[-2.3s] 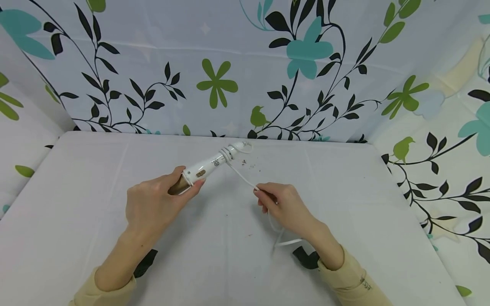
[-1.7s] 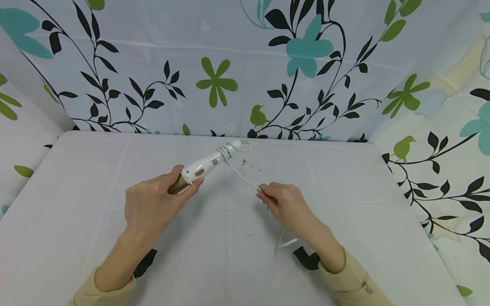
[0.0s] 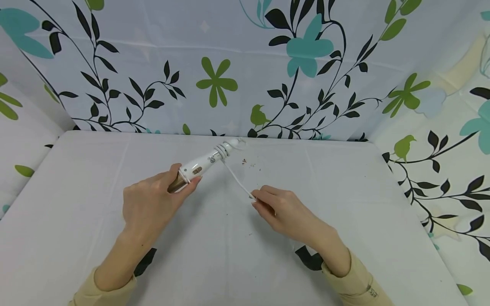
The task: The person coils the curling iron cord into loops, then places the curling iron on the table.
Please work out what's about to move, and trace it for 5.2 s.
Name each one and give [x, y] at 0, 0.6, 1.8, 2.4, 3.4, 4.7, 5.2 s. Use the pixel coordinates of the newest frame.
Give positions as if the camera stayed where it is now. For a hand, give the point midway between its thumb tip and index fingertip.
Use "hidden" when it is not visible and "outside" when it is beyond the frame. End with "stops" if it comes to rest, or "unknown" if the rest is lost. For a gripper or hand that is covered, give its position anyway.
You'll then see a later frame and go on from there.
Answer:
white curling iron with cord: [201, 165] [208, 175] [222, 196] [233, 213] [239, 220] [234, 200] [229, 191]
left hand: [185, 175] [188, 191] [198, 207] [211, 219] [222, 222] [219, 205] [213, 199]
right hand: [249, 203] [252, 197] [266, 183] [267, 180] [264, 185] [261, 193] [253, 196]

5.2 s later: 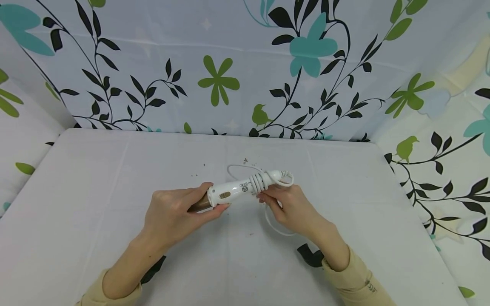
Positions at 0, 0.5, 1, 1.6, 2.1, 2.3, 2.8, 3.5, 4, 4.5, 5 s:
white curling iron with cord: [230, 191] [223, 182] [210, 170] [207, 171] [206, 177] [206, 180] [209, 187] [223, 203] [235, 216] [240, 223] [244, 230]
left hand: [215, 199] [209, 189] [197, 182] [193, 188] [192, 192] [188, 200] [189, 205] [202, 217] [211, 227] [219, 231] [220, 238]
right hand: [254, 197] [254, 192] [258, 192] [262, 197] [265, 200] [264, 199] [265, 191] [269, 183] [263, 186] [264, 187] [260, 193]

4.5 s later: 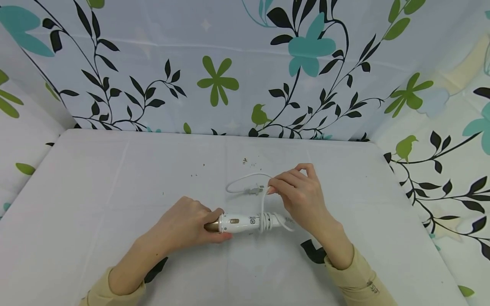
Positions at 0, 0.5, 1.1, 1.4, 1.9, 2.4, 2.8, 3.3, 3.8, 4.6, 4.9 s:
white curling iron with cord: [240, 223] [243, 229] [240, 221] [239, 212] [241, 211] [235, 196] [230, 191] [224, 187] [220, 182] [218, 178] [216, 176]
left hand: [219, 230] [219, 237] [224, 227] [225, 220] [228, 220] [225, 206] [220, 200] [214, 196] [212, 194] [210, 189] [208, 188]

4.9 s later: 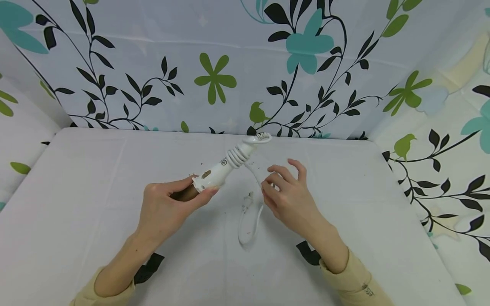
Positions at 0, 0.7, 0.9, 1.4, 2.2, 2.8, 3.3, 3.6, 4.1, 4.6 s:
white curling iron with cord: [213, 174] [210, 174] [210, 178] [214, 192] [220, 201] [224, 206] [226, 208] [226, 211] [234, 223] [233, 222]
left hand: [204, 187] [201, 187] [199, 191] [196, 208] [199, 217] [203, 222] [203, 224] [203, 227] [210, 236] [210, 236]
right hand: [262, 188] [254, 205] [254, 205] [254, 198] [265, 183] [274, 179] [274, 175] [266, 180] [258, 192] [252, 198]

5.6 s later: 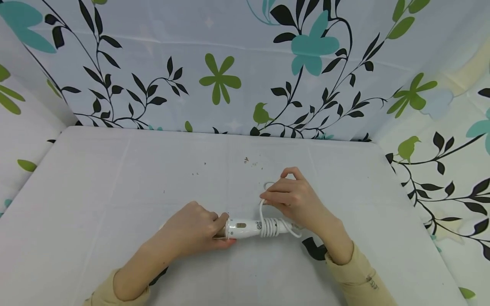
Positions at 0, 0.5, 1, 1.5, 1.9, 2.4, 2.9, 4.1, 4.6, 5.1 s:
white curling iron with cord: [245, 228] [246, 225] [245, 220] [244, 211] [240, 201] [228, 186] [223, 181] [218, 177] [215, 175] [210, 172]
left hand: [223, 233] [223, 229] [225, 227] [227, 220] [222, 216] [216, 200] [209, 200] [203, 198] [200, 195] [194, 194]
right hand: [259, 200] [261, 196] [262, 192] [256, 193] [264, 183] [260, 194] [260, 191] [263, 190] [255, 201] [256, 202]

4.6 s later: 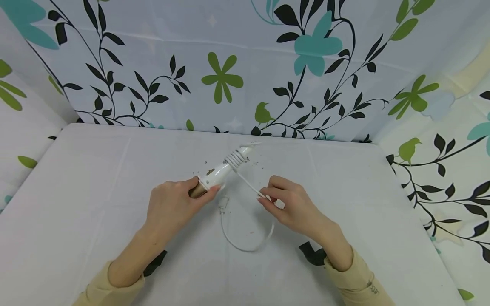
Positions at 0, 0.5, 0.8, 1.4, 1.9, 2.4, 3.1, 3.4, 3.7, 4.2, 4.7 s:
white curling iron with cord: [217, 174] [212, 171] [212, 172] [216, 179] [217, 180] [218, 187] [225, 195] [228, 199] [229, 203] [234, 209] [236, 213]
left hand: [202, 194] [196, 193] [197, 194] [201, 200] [202, 201] [203, 207] [208, 214] [210, 217] [212, 220] [215, 225] [216, 229]
right hand: [256, 201] [257, 202] [267, 191] [274, 181] [267, 188] [262, 190] [270, 182] [268, 184] [265, 187] [265, 188] [261, 192]

